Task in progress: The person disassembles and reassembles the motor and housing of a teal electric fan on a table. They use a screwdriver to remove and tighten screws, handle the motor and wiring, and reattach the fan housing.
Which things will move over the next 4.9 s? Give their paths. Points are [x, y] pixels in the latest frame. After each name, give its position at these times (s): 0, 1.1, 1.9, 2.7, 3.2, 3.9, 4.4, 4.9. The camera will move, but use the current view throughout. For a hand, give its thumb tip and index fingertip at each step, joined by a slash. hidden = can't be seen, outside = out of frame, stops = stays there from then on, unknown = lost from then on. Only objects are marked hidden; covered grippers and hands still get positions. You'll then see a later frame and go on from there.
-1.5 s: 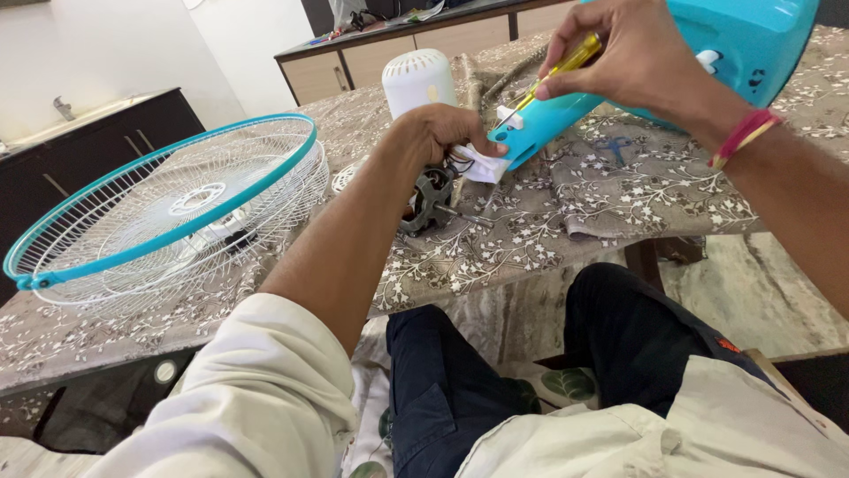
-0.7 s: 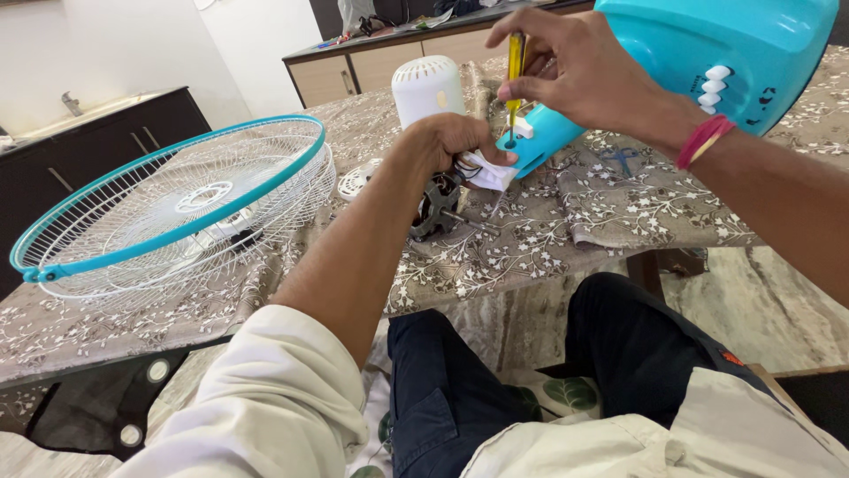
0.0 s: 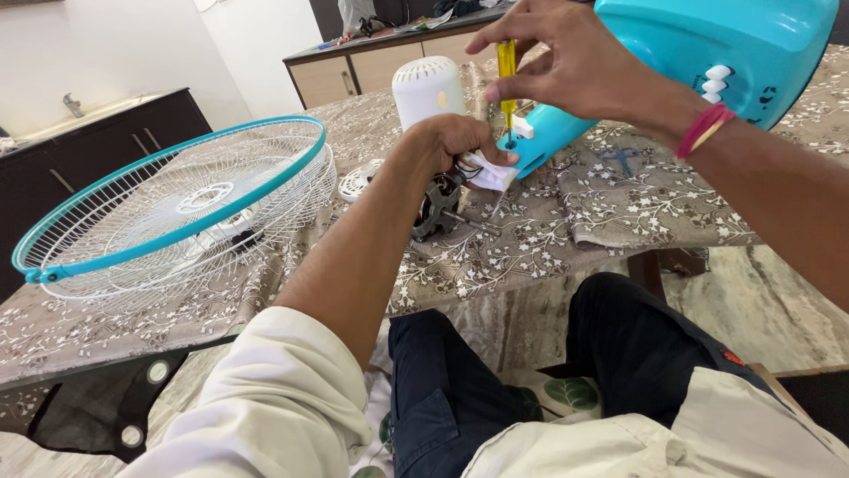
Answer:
right hand: [497, 96]/[480, 52] [511, 69]/[498, 28] [510, 64]/[491, 43] [504, 67]/[502, 36] [494, 79]/[500, 47] [494, 77]/[484, 41] [498, 75]/[495, 44] [498, 80]/[486, 42]

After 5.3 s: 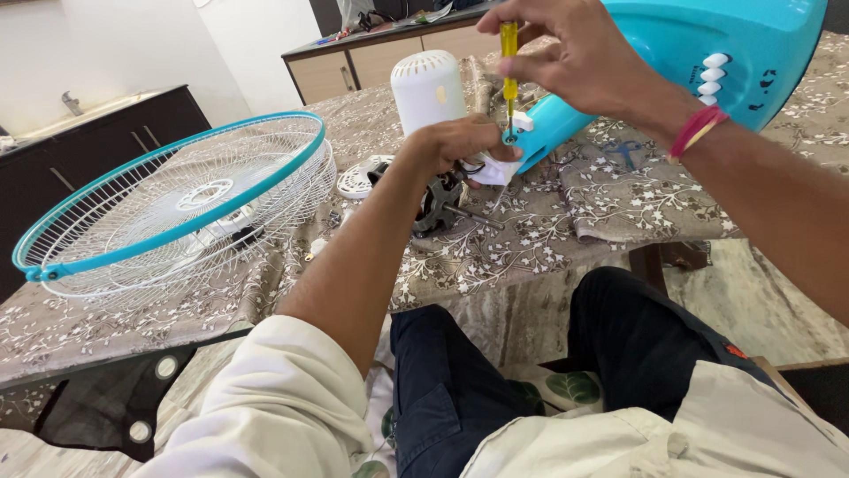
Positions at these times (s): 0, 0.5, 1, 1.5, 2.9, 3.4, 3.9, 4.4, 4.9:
right hand: [502, 70]/[492, 34] [511, 56]/[489, 23] [504, 58]/[486, 27] [518, 47]/[496, 22] [504, 70]/[495, 33] [497, 73]/[497, 41] [494, 80]/[499, 49] [498, 77]/[491, 39] [494, 67]/[492, 36]

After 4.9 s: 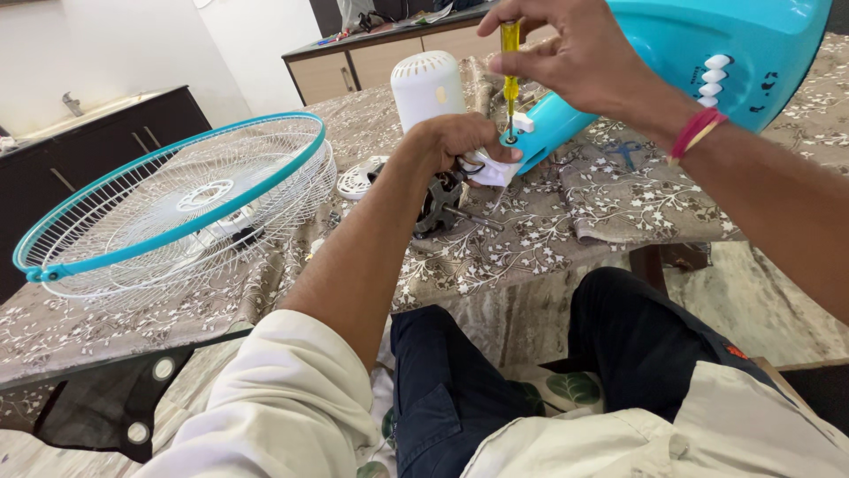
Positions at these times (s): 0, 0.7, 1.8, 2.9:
yellow-handled screwdriver: [511, 74] [513, 76] [582, 31] [596, 162]
teal fan base and neck: [670, 54] [669, 55] [676, 52] [662, 75]
left hand: [520, 156]/[501, 160] [519, 159]/[505, 160] [519, 154]/[498, 141] [511, 134]/[498, 129]
right hand: [494, 68]/[492, 38] [507, 69]/[498, 41] [574, 8]/[557, 13] [571, 110]/[582, 125]

